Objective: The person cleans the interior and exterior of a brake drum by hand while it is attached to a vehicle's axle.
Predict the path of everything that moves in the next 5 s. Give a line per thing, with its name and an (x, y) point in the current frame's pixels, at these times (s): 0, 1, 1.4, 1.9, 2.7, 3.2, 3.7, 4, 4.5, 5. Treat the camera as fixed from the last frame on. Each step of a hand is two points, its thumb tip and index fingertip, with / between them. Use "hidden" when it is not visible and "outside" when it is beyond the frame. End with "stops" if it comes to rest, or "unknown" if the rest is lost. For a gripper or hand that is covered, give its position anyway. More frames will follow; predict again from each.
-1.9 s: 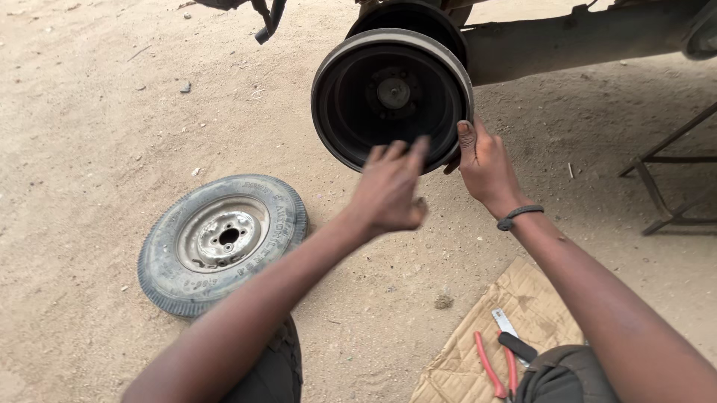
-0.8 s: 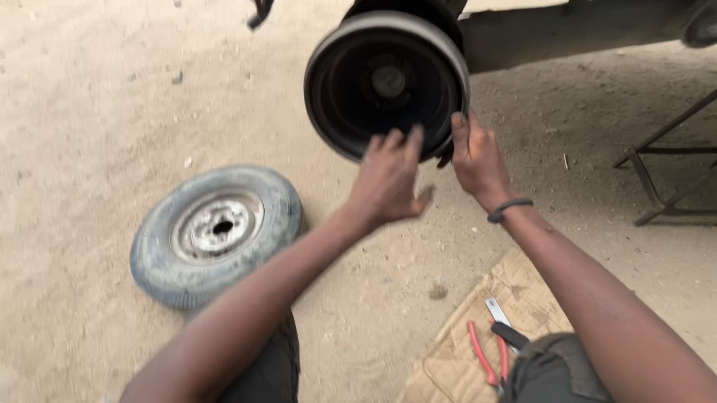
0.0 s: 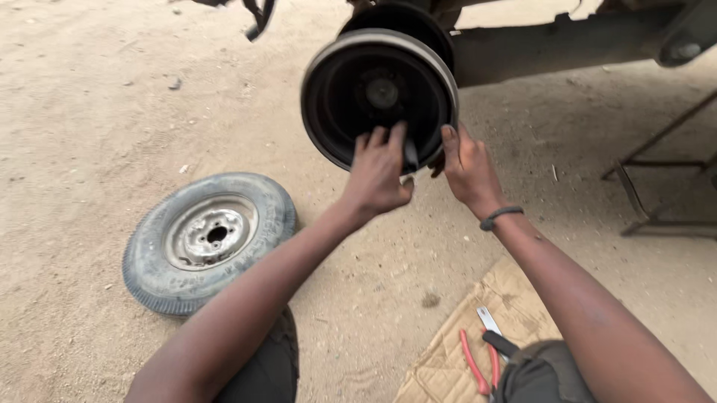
small dark piece of sandpaper: (410, 153) (419, 146) (395, 135) (391, 134) (386, 133) hidden hidden hidden hidden hidden
left hand: (407, 181)/(397, 121) (426, 159)/(413, 130) (398, 141)/(397, 134) (366, 183)/(374, 149) (384, 156)/(378, 118) (404, 151)/(410, 131) (398, 162)/(409, 133) (369, 182)/(391, 146) (367, 195)/(381, 177) (346, 168)/(355, 159)
right hand: (442, 128)/(438, 133) (442, 125)/(435, 128) (437, 126)/(430, 137) (432, 129)/(431, 145) (444, 134)/(441, 161) (439, 136)/(424, 158) (377, 188)/(374, 184) (423, 161)/(411, 165) (471, 105)/(438, 130) (460, 126)/(447, 132)

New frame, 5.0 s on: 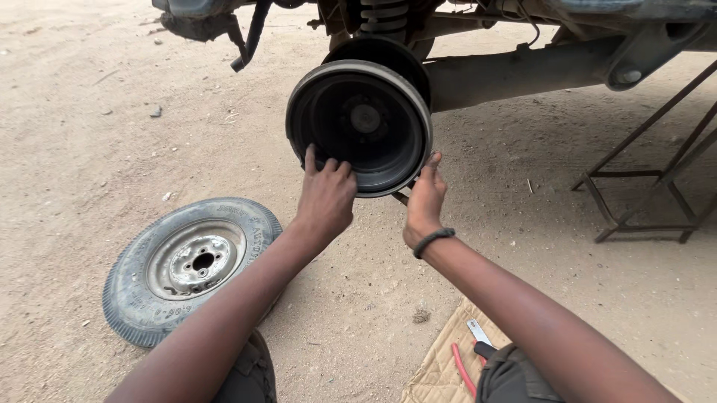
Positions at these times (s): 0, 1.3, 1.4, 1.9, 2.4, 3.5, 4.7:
black metal brake drum: (360, 128) (345, 131) (340, 130) (344, 132) (348, 128) (354, 134) (361, 133)
left hand: (333, 195)/(341, 185) (367, 198)/(377, 164) (373, 191)/(378, 156) (376, 193)/(380, 165) (359, 205)/(370, 173) (385, 204)/(397, 171) (391, 204)/(396, 144)
right hand: (437, 154)/(426, 159) (409, 172)/(364, 176) (407, 170)/(367, 179) (423, 150)/(373, 172) (407, 175)/(356, 187) (406, 182)/(358, 208) (402, 190)/(366, 220)

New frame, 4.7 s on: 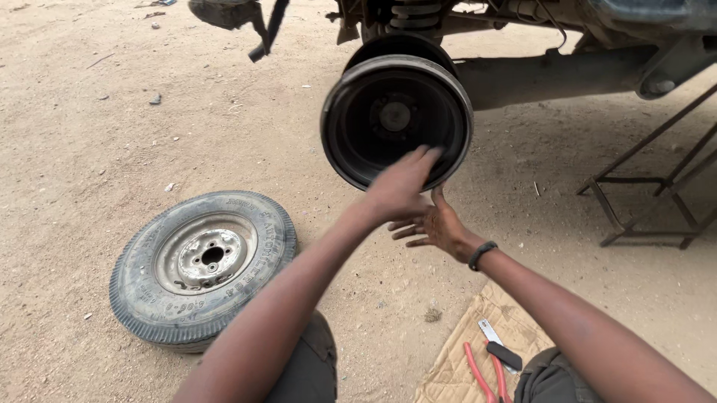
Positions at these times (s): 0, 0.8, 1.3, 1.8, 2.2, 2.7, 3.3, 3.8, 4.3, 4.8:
left hand: (430, 197)/(439, 137) (363, 182)/(370, 179) (370, 187)/(377, 189) (380, 194)/(388, 185) (403, 192)/(421, 161) (358, 191)/(374, 183) (356, 196)/(359, 185) (377, 191)/(379, 182) (371, 200)/(383, 187) (358, 182)/(368, 177)
right hand: (439, 183)/(395, 214) (464, 131)/(462, 141) (456, 164)/(451, 178) (449, 160)/(442, 168) (457, 119)/(463, 142) (461, 105)/(466, 136) (454, 145)/(450, 164) (504, 122)/(493, 122) (458, 134)/(459, 142) (460, 134)/(459, 141)

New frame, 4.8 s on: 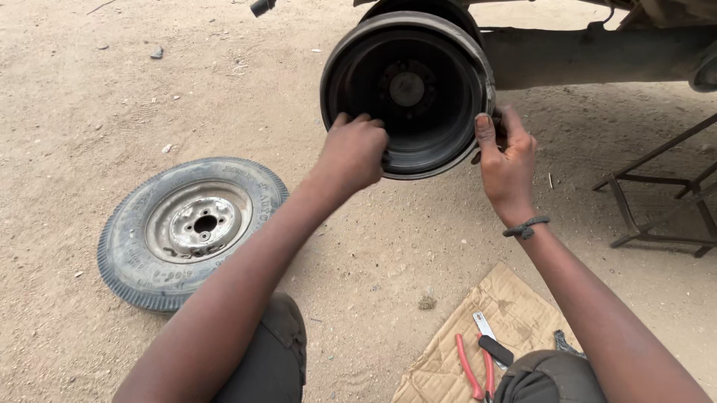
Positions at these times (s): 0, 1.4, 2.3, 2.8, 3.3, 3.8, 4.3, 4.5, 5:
left hand: (360, 163)/(372, 158) (393, 152)/(399, 150) (381, 166)/(396, 164) (410, 180)/(423, 151) (413, 192)/(408, 154) (446, 209)/(437, 136) (461, 222)/(457, 121) (386, 202)/(407, 147) (405, 210)/(418, 140)
right hand: (477, 118)/(475, 126) (482, 116)/(480, 115) (481, 118)/(479, 110) (484, 123)/(481, 113) (484, 122)/(481, 115) (487, 122)/(486, 109) stops

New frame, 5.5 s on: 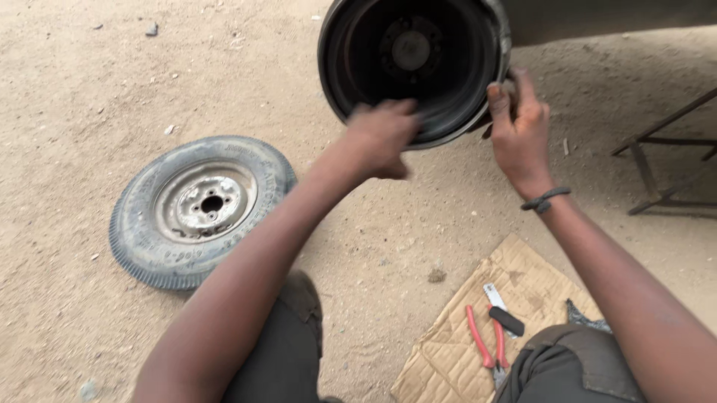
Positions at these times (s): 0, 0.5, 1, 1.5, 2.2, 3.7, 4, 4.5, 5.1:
left hand: (399, 174)/(413, 125) (401, 176)/(402, 129) (414, 199)/(433, 117) (418, 190)/(442, 105) (368, 146)/(387, 130) (432, 208)/(443, 107) (368, 188)/(390, 133) (392, 164)/(405, 121) (377, 154)/(384, 140)
right hand: (490, 90)/(493, 73) (482, 90)/(486, 74) (486, 83)/(489, 91) (428, 136)/(424, 146) (511, 85)/(501, 115) (495, 91)/(488, 104) (490, 93)/(483, 109) (478, 119)/(462, 125) (470, 120)/(455, 123)

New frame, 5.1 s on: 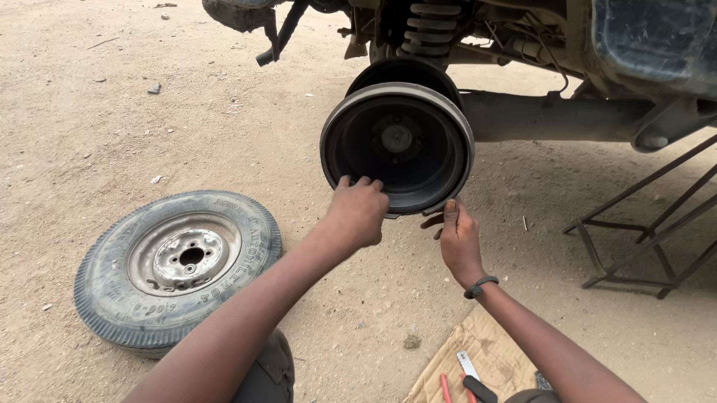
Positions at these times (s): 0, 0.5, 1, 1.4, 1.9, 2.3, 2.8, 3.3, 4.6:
black metal brake drum: (397, 148) (393, 152) (389, 153) (387, 151) (388, 149) (385, 148) (382, 156) (378, 148) (384, 136)
left hand: (365, 227)/(371, 214) (372, 224)/(378, 213) (365, 217)/(371, 212) (366, 222)/(376, 212) (371, 205)/(375, 202) (407, 198)/(416, 189) (405, 204)/(420, 189) (392, 200)/(398, 195) (365, 209)/(384, 188)
right hand: (446, 202)/(433, 202) (444, 202)/(437, 213) (440, 203)/(428, 217) (439, 203)/(428, 221) (435, 206)/(434, 222) (478, 166)/(479, 174) (450, 183)/(444, 195) (437, 171)/(439, 172) (448, 171)/(447, 179)

